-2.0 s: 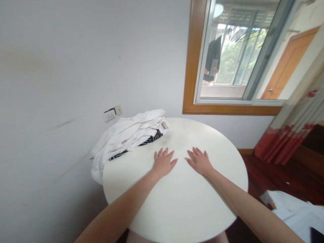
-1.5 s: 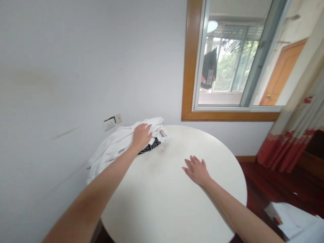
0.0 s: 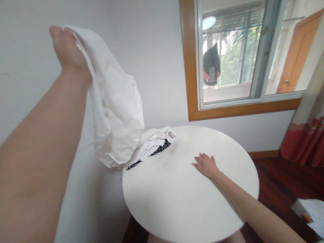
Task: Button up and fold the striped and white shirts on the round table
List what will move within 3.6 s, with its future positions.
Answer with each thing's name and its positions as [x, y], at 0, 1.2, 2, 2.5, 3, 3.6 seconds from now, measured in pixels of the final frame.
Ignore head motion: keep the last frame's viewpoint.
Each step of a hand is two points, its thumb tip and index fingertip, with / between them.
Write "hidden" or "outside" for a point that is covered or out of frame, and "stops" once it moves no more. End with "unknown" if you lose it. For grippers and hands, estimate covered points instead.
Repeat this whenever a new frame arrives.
white button-up collared shirt: hidden [172, 175] [181, 186] [185, 191] [184, 190] [192, 189]
right hand: [194, 163]/[195, 158] [234, 122]/[231, 123] unknown

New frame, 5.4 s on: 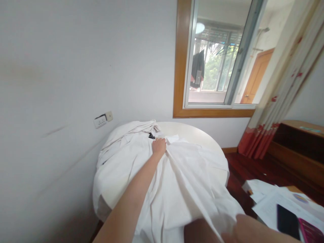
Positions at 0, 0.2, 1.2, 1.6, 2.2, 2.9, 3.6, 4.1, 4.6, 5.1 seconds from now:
white button-up collared shirt: [171, 184] [171, 186] [169, 177] [168, 178] [166, 181] [170, 173] [172, 180] [172, 180] [170, 186] [173, 184]
left hand: [165, 142]/[165, 142] [166, 142]/[165, 144] [165, 131]/[163, 131] [163, 142]/[163, 141] [150, 197]/[151, 195] [188, 209]/[182, 203] [175, 207]/[172, 217] [180, 209]/[179, 212] [146, 168]/[144, 159] [164, 155]/[165, 152]
right hand: [226, 240]/outside [217, 235]/[210, 228] [184, 172]/[180, 163] [180, 160]/[179, 156] [166, 142]/[169, 142] [166, 137]/[166, 137] [172, 142]/[172, 140] [173, 146]/[170, 140] [168, 170]/[168, 159] [189, 144]/[190, 146]

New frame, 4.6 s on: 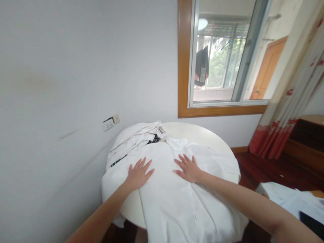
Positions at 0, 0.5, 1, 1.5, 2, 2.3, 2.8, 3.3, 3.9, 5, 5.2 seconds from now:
white button-up collared shirt: [177, 189] [180, 188] [184, 182] [184, 180] [184, 177] [184, 177] [184, 177] [184, 177] [180, 181] stops
left hand: [153, 171]/[151, 161] [170, 157]/[172, 154] [185, 139]/[182, 140] [183, 136]/[181, 137] [180, 134]/[179, 135] [180, 134]/[179, 135] [180, 134]/[179, 134] [181, 134]/[181, 135] [173, 141]/[174, 140] [179, 144]/[177, 143] [179, 144]/[177, 143]
right hand: [175, 173]/[175, 161] [196, 145]/[197, 146] [199, 148]/[201, 147] [212, 147]/[216, 152] [217, 146]/[219, 150] [217, 142]/[218, 145] [219, 144]/[220, 143] [215, 141]/[212, 137] [183, 160]/[182, 152] [186, 182]/[183, 173] [190, 200]/[189, 191]

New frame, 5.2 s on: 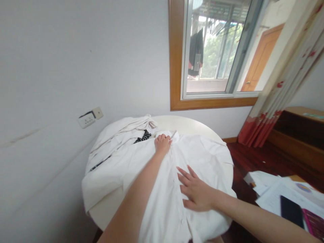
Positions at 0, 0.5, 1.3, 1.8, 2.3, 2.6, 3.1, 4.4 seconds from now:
white button-up collared shirt: [172, 186] [174, 186] [171, 185] [172, 183] [169, 178] [169, 176] [172, 180] [172, 184]
left hand: [171, 141]/[169, 140] [174, 147]/[173, 140] [171, 149]/[170, 142] [166, 149]/[167, 145] [156, 135]/[157, 137] [155, 134]/[155, 136] [157, 135]/[154, 137] [168, 141]/[167, 140]
right hand: [184, 206]/[182, 194] [194, 191]/[185, 193] [174, 143]/[174, 135] [172, 145]/[175, 138] [176, 133]/[178, 134] [176, 129]/[177, 134] [176, 132]/[180, 135] [173, 153]/[172, 146]

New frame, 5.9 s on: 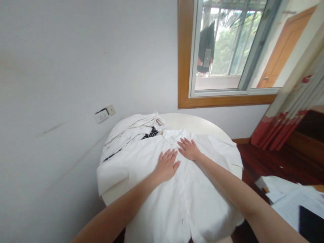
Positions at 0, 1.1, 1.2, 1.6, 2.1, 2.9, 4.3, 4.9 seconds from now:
left hand: [178, 161]/[178, 152] [143, 149]/[143, 148] [151, 146]/[153, 142] [173, 149]/[173, 143] [163, 147]/[161, 141] [173, 148]/[174, 142] [175, 147]/[174, 139] [180, 153]/[181, 146]
right hand: [179, 148]/[178, 142] [174, 152]/[174, 144] [174, 152]/[175, 144] [174, 151]/[174, 141] [175, 150]/[174, 143] [185, 144]/[183, 138] [180, 149]/[182, 142] [201, 146]/[202, 140]

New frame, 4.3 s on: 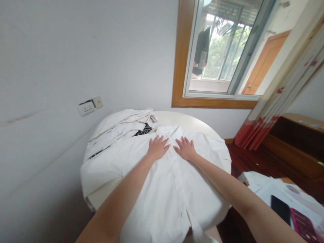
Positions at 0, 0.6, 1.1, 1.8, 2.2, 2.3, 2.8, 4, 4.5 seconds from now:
left hand: [170, 145]/[169, 137] [175, 150]/[176, 144] [174, 150]/[176, 145] [170, 141]/[171, 138] [170, 140]/[169, 137] [170, 140]/[168, 137] [169, 140]/[168, 139] stops
right hand: [175, 147]/[177, 139] [195, 144]/[195, 138] [189, 138]/[186, 135] [175, 139]/[174, 135] [176, 139]/[175, 135] [176, 139]/[175, 136] [177, 139]/[175, 136] [178, 134]/[177, 136] [181, 129]/[183, 128]

